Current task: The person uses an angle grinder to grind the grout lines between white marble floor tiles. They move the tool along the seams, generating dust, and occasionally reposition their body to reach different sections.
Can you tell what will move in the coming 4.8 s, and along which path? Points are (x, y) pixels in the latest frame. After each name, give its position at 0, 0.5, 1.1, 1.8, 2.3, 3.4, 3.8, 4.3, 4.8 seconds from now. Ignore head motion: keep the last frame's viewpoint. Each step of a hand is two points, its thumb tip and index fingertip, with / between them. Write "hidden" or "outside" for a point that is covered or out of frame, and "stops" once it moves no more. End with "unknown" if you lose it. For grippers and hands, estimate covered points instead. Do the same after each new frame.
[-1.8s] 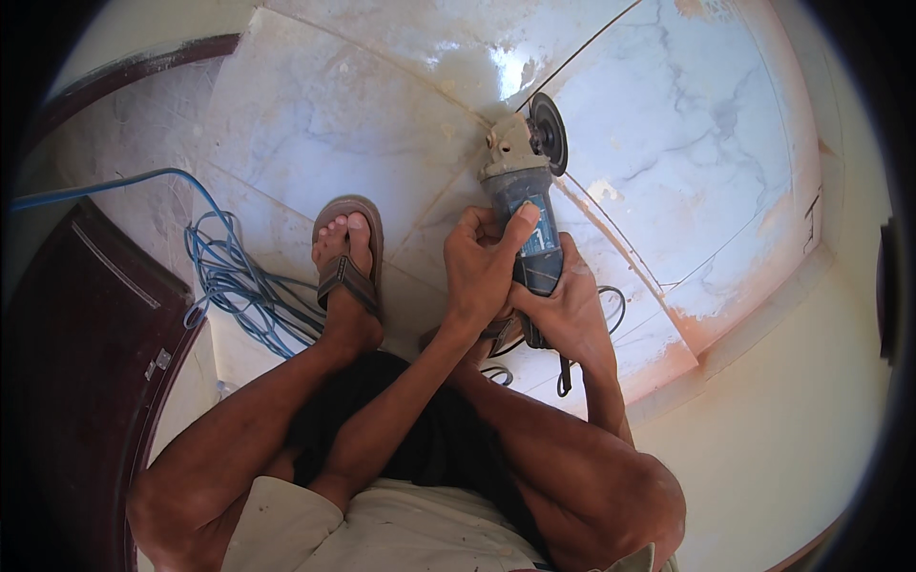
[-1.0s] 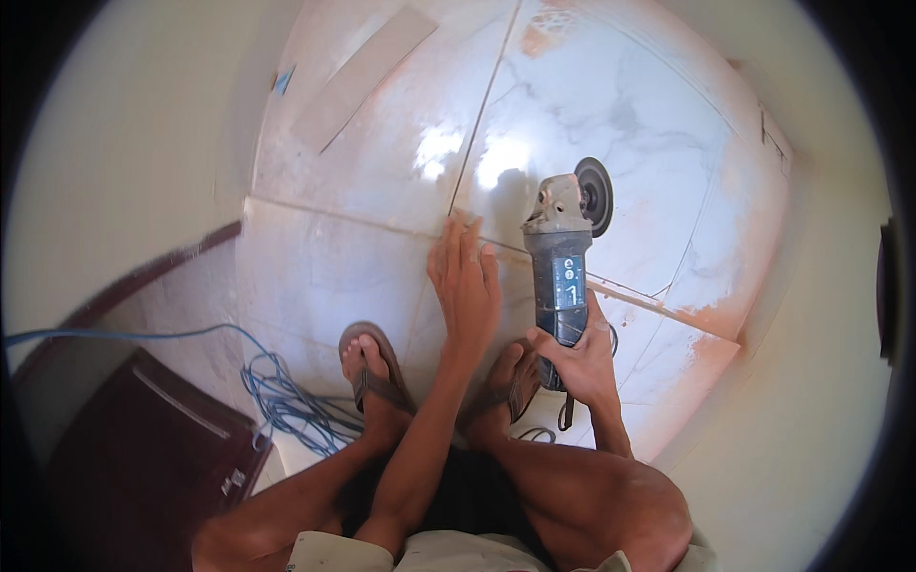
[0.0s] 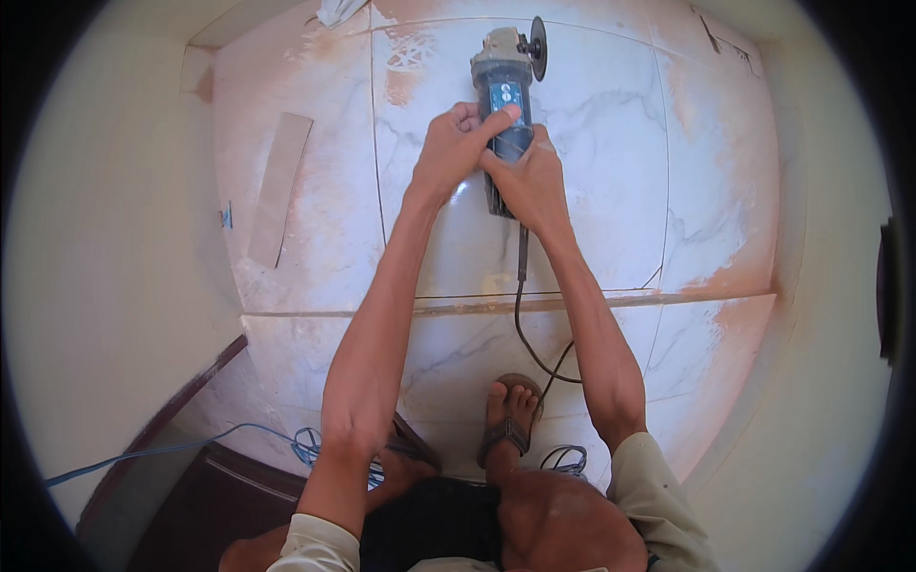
blue angle grinder: (505, 103) (504, 80) (504, 76) (503, 83) (503, 87) (507, 102) (507, 114) stops
left hand: (513, 111)/(499, 118) (512, 80)/(497, 93) (511, 77)/(495, 90) (510, 79)/(497, 95) (512, 83)/(496, 100) (514, 102)/(497, 116) (515, 112)/(498, 130) stops
right hand: (478, 150)/(517, 141) (477, 118)/(514, 114) (474, 115)/(512, 112) (474, 119)/(509, 117) (474, 125)/(512, 121) (473, 142)/(515, 136) (473, 154)/(514, 148) (473, 152)/(514, 146) (475, 160)/(516, 152)

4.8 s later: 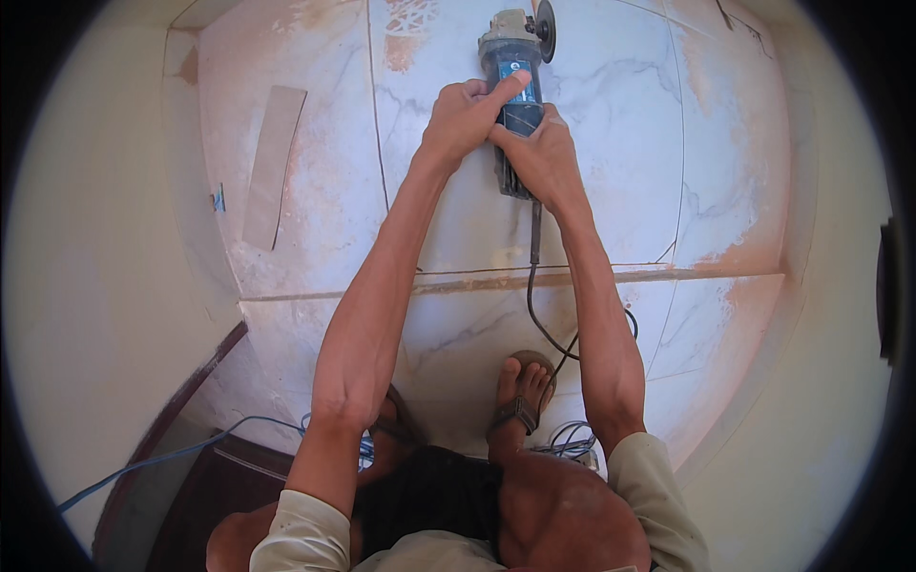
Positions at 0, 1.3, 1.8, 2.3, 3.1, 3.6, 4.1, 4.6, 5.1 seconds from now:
blue angle grinder: (517, 86) (517, 108) (518, 118) (520, 133) (527, 169) (523, 202) (523, 242) (524, 271) (526, 289)
left hand: (525, 81)/(506, 105) (526, 105)/(507, 125) (526, 116)/(506, 135) (526, 134)/(508, 150) (526, 157)/(515, 173) (532, 209)/(508, 220) (533, 247)/(510, 254) (535, 276)/(514, 277) (535, 292)/(516, 289)
right hand: (482, 127)/(523, 122) (485, 151)/(523, 144) (485, 163)/(524, 154) (485, 180)/(527, 170) (486, 211)/(525, 196) (489, 250)/(526, 232) (493, 291)/(528, 270) (495, 317)/(527, 292) (497, 336)/(529, 312)

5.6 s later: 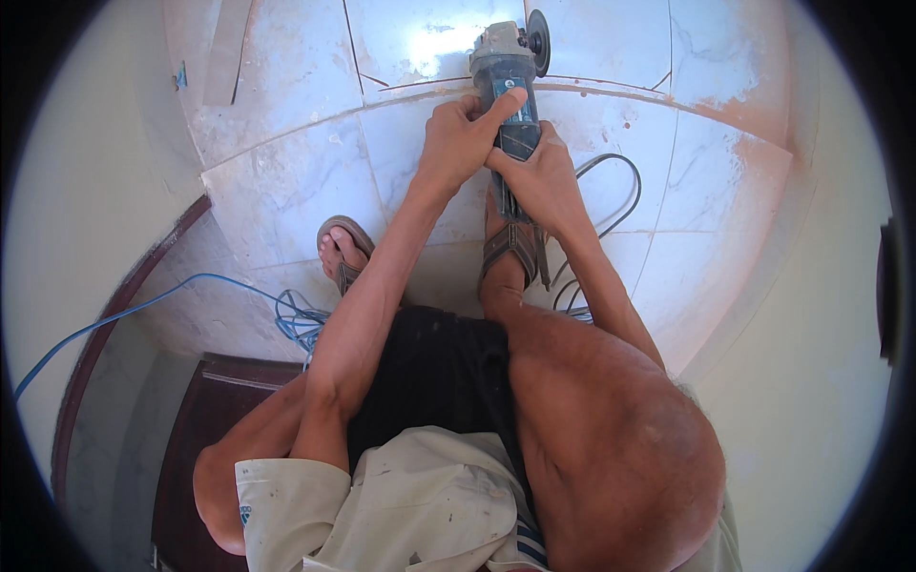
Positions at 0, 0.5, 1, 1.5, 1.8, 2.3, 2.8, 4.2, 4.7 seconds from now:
blue angle grinder: (511, 104) (515, 67) outside outside outside outside outside outside outside
left hand: (518, 98)/(499, 117) (523, 63)/(507, 84) outside outside outside outside outside outside outside
right hand: (481, 150)/(519, 138) (482, 121)/(521, 110) outside outside outside outside outside outside outside

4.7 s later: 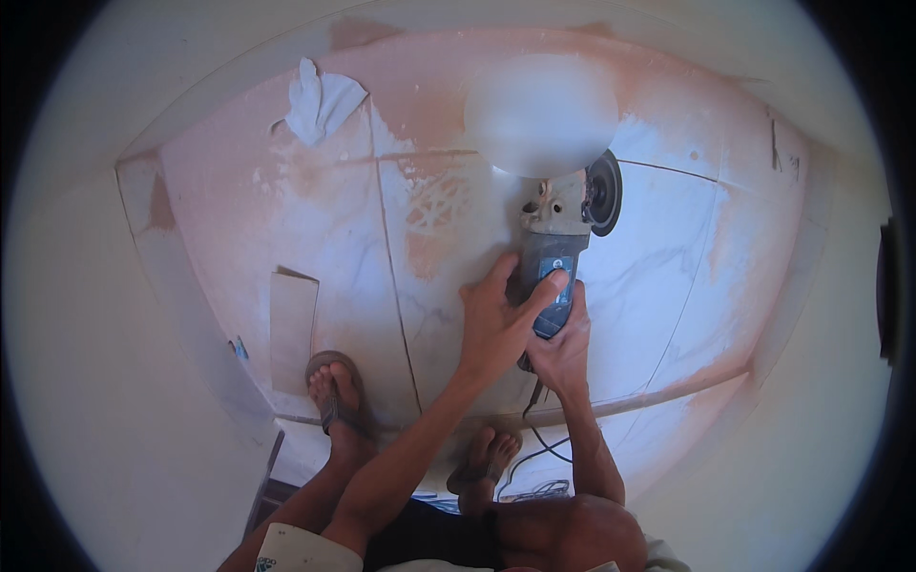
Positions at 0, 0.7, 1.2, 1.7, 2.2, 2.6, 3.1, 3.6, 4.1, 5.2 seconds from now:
blue angle grinder: (554, 257) (555, 257) (555, 259) (553, 250) (549, 255) (549, 254) (543, 261) (539, 258) (543, 260) (538, 306)
left hand: (556, 279)/(539, 270) (561, 274)/(541, 266) (562, 273)/(543, 263) (561, 270)/(541, 263) (556, 274)/(536, 270) (556, 274)/(533, 276) (552, 277)/(531, 277) (549, 273)/(532, 269) (550, 274)/(533, 268) (548, 322)/(530, 315)
right hand: (515, 315)/(551, 287) (516, 313)/(551, 284) (517, 310)/(552, 283) (516, 309)/(552, 280) (515, 314)/(549, 287) (512, 315)/(546, 289) (506, 319)/(544, 289) (507, 316)/(543, 283) (506, 317)/(547, 281) (507, 359)/(540, 328)

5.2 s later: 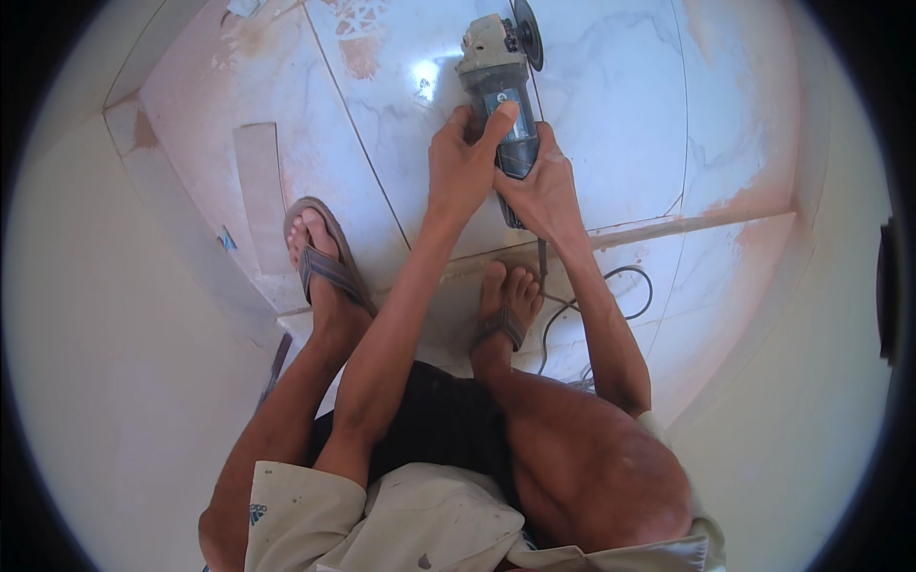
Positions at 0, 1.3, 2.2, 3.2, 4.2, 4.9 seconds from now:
blue angle grinder: (502, 104) (548, 144) (683, 282) (695, 320) (688, 323) (689, 357)
left hand: (510, 106)/(501, 124) (562, 165)/(546, 158) (613, 231)/(606, 180) (243, 447)/(156, 206) outside/(342, 499) outside/(330, 561)
right hand: (480, 164)/(519, 139) (514, 213)/(549, 180) (651, 296)/(663, 298) (664, 306)/(673, 327) (662, 325)/(682, 357) (592, 565)/(609, 548)

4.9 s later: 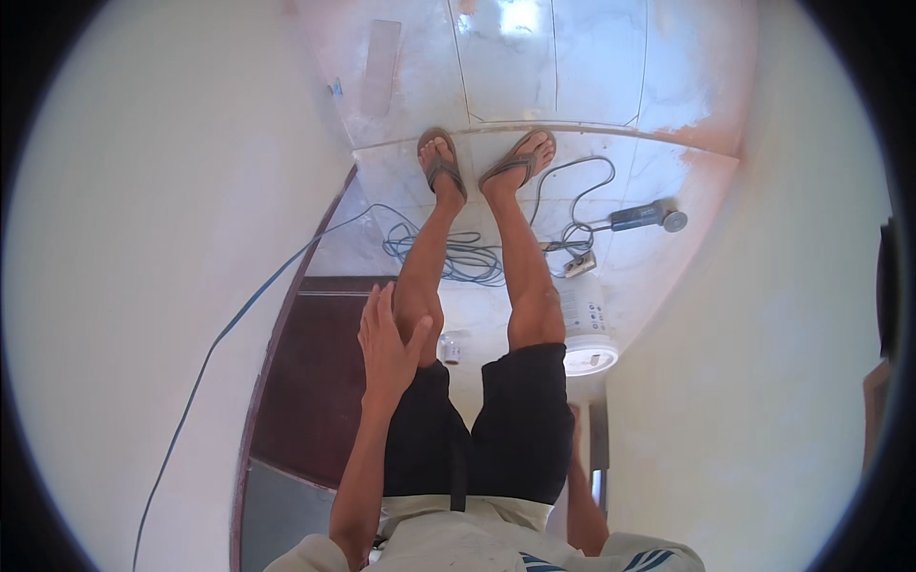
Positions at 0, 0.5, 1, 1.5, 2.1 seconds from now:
left hand: (425, 321)/(388, 286) (462, 334)/(416, 301) (581, 336)/(525, 318) (616, 292)/(564, 282) (718, 247)/(661, 273)
right hand: (564, 399)/(577, 391) (635, 399)/(645, 389) (778, 292)/(784, 278) (825, 266)/(816, 259) unknown

